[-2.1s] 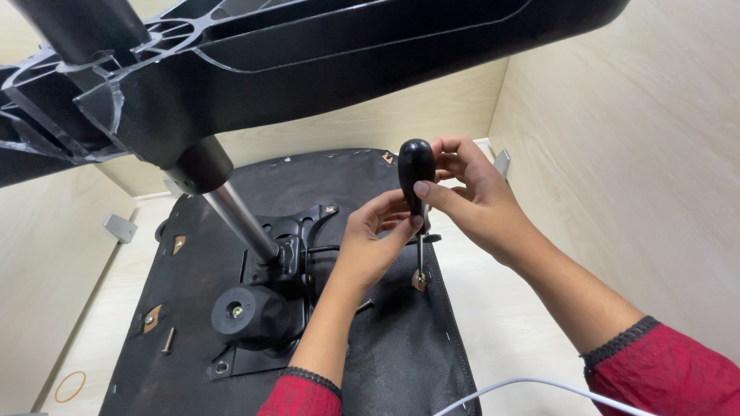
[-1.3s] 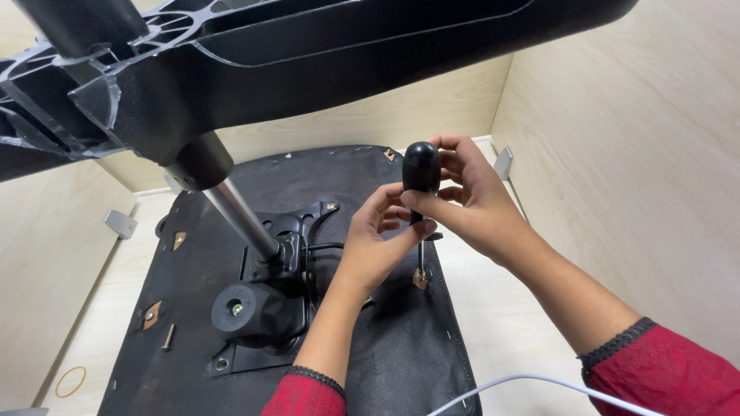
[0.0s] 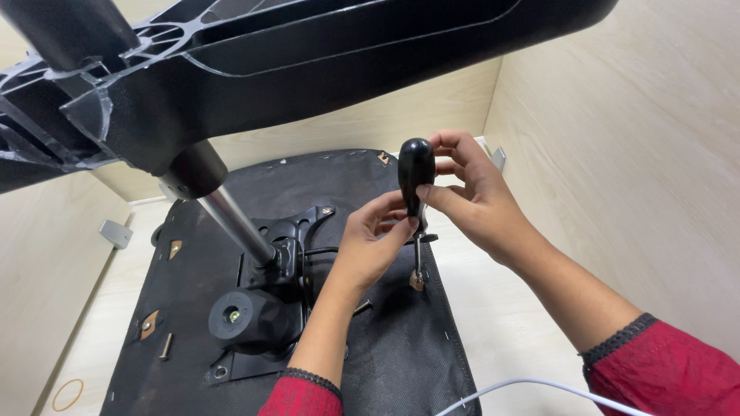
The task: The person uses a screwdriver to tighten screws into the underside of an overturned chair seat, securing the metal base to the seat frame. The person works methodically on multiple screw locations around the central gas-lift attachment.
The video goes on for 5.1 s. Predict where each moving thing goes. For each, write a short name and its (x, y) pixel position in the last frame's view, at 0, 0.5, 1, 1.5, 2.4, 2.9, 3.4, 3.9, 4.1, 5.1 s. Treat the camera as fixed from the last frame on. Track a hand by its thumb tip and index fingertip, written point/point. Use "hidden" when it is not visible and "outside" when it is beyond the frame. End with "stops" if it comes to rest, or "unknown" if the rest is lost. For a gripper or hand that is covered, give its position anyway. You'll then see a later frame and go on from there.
left hand: (418, 218)/(419, 197) (415, 216)/(418, 193) (413, 220)/(414, 195) (423, 229)/(422, 197) (420, 228)/(424, 203) (423, 224)/(421, 198) (425, 229)/(419, 206) (417, 229)/(417, 207) (411, 226)/(418, 201) (411, 227)/(407, 206)
right hand: (417, 190)/(422, 148) (413, 189)/(421, 150) (410, 190)/(413, 155) (410, 194)/(423, 155) (402, 200)/(417, 156) (403, 205)/(420, 158) (406, 207)/(424, 161) (398, 214)/(420, 165) (404, 208)/(419, 160) (391, 226)/(400, 178)

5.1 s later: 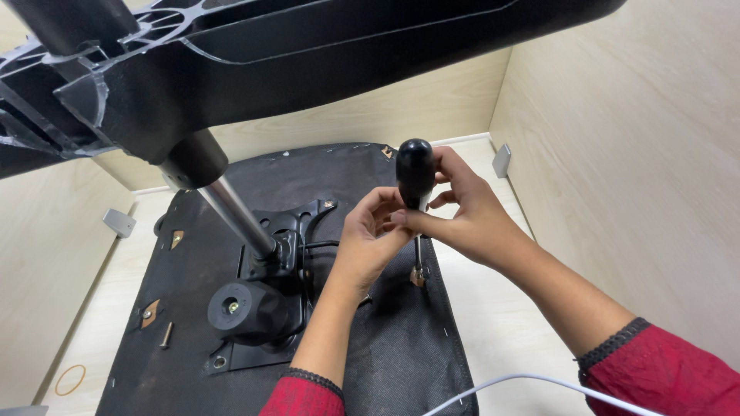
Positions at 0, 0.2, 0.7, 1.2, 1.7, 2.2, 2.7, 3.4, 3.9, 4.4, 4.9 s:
left hand: (415, 222)/(411, 201) (411, 219)/(411, 199) (420, 220)/(423, 193) (420, 222)/(420, 191) (423, 220)/(424, 194) (424, 221)/(419, 194) (431, 224)/(428, 196) (424, 220)/(421, 196) (420, 217)/(417, 197) (416, 216)/(412, 200) (418, 222)/(422, 204)
right hand: (395, 220)/(405, 172) (405, 205)/(421, 152) (405, 203)/(417, 169) (406, 204)/(413, 172) (409, 207)/(417, 169) (410, 206)/(421, 162) (415, 203)/(425, 162) (413, 203)/(423, 162) (407, 212)/(423, 164) (409, 212)/(427, 162) (413, 211)/(419, 167)

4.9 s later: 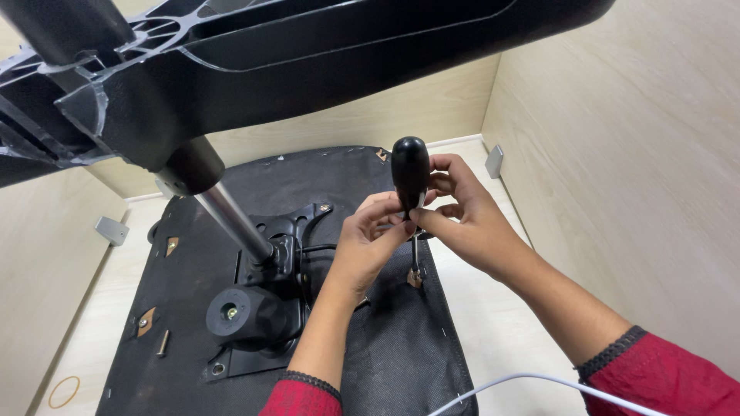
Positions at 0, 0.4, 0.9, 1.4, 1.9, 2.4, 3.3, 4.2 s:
black-handled screwdriver: (410, 188) (410, 189) (412, 187) (411, 185) (413, 181) (416, 183) (417, 181) (425, 180)
right hand: (407, 213)/(413, 169) (403, 212)/(412, 174) (404, 216)/(418, 171) (400, 220)/(416, 170) (410, 203)/(418, 165) (406, 207)/(416, 169) (410, 209)/(416, 172) (402, 206)/(415, 187)

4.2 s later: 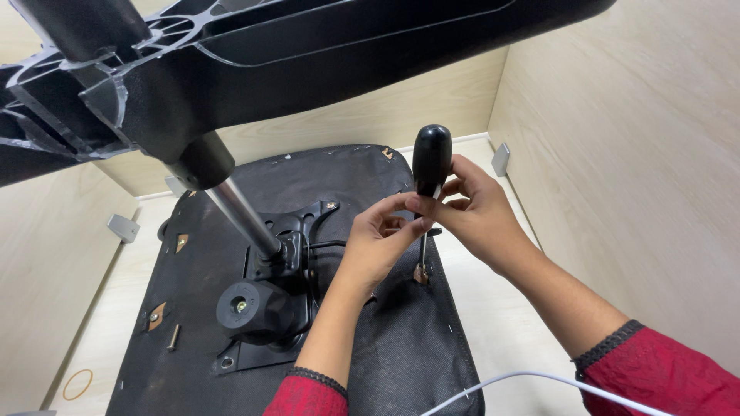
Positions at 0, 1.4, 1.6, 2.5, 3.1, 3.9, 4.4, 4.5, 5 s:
black-handled screwdriver: (430, 179) (423, 177) (426, 178) (440, 175) (429, 183) (459, 184) (485, 185) (489, 185) (494, 184)
left hand: (428, 223)/(425, 200) (437, 218)/(425, 198) (439, 220)/(428, 195) (427, 209)/(426, 190) (428, 221)/(421, 189) (390, 263)/(406, 237) (419, 280)/(423, 269) (421, 279)/(421, 272) (428, 278)/(421, 275)
right hand: (407, 204)/(420, 186) (423, 194)/(424, 163) (421, 198)/(423, 169) (425, 198)/(441, 154) (427, 209)/(438, 161) (461, 197)/(463, 157) (486, 196)/(492, 161) (489, 198)/(496, 162) (495, 196)/(503, 161)

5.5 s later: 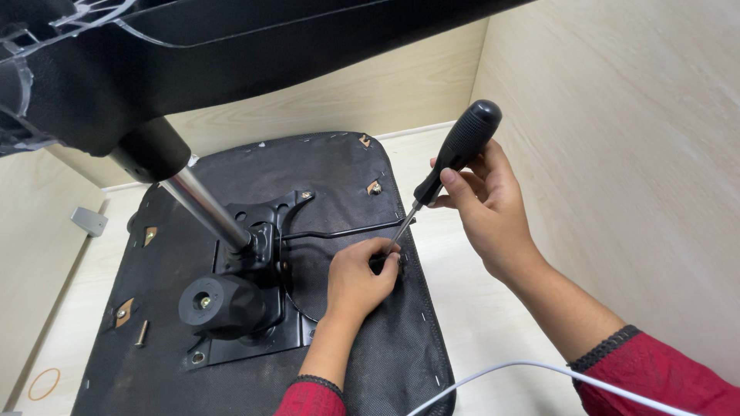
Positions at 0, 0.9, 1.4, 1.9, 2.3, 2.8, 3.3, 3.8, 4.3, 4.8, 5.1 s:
black-handled screwdriver: (450, 161) (449, 168) (432, 171) (417, 165) (413, 171) (415, 167) (411, 163) (410, 157) (406, 159) (411, 163) (408, 157)
left hand: (395, 254)/(395, 248) (391, 254)/(394, 245) (394, 255)/(394, 245) (394, 256)/(393, 242) (409, 248)/(407, 218) (407, 192)/(400, 160) (406, 197)/(405, 175) (399, 190)/(400, 161) (404, 197)/(402, 162) (409, 207)/(402, 173) (405, 205)/(402, 179)
right hand: (442, 172)/(451, 136) (433, 175)/(453, 125) (417, 191)/(419, 151) (395, 186)/(420, 129) (384, 196)/(404, 136) (388, 193)/(409, 125) (391, 177)/(416, 110) (401, 158)/(424, 105) (393, 163)/(418, 108) (390, 171)/(412, 112) (391, 169)/(402, 117)

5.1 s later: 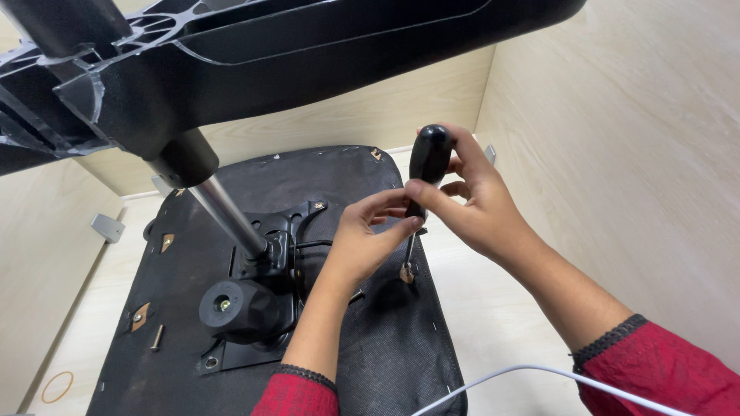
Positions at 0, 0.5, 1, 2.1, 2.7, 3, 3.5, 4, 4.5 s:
black-handled screwdriver: (425, 176) (423, 174) (416, 191) (448, 196) (447, 195) (433, 202) (436, 207) (479, 179) (496, 154)
metal screw: (407, 267) (407, 267) (407, 267) (414, 275) (365, 262) (338, 278) (354, 316) (357, 341) (357, 341)
left hand: (420, 222)/(417, 196) (419, 221)/(417, 195) (417, 223)/(421, 206) (408, 279)/(414, 271) (373, 263)/(366, 257) (332, 271)/(334, 256) (345, 293)/(349, 287) (348, 276)/(354, 267) (374, 244)/(373, 235)
right hand: (410, 187)/(422, 137) (418, 180)/(427, 131) (412, 202)/(424, 153) (434, 199)/(452, 157) (435, 198)/(452, 158) (422, 203)/(437, 161) (424, 208)/(442, 166) (454, 184)/(478, 142) (496, 152)/(527, 121)

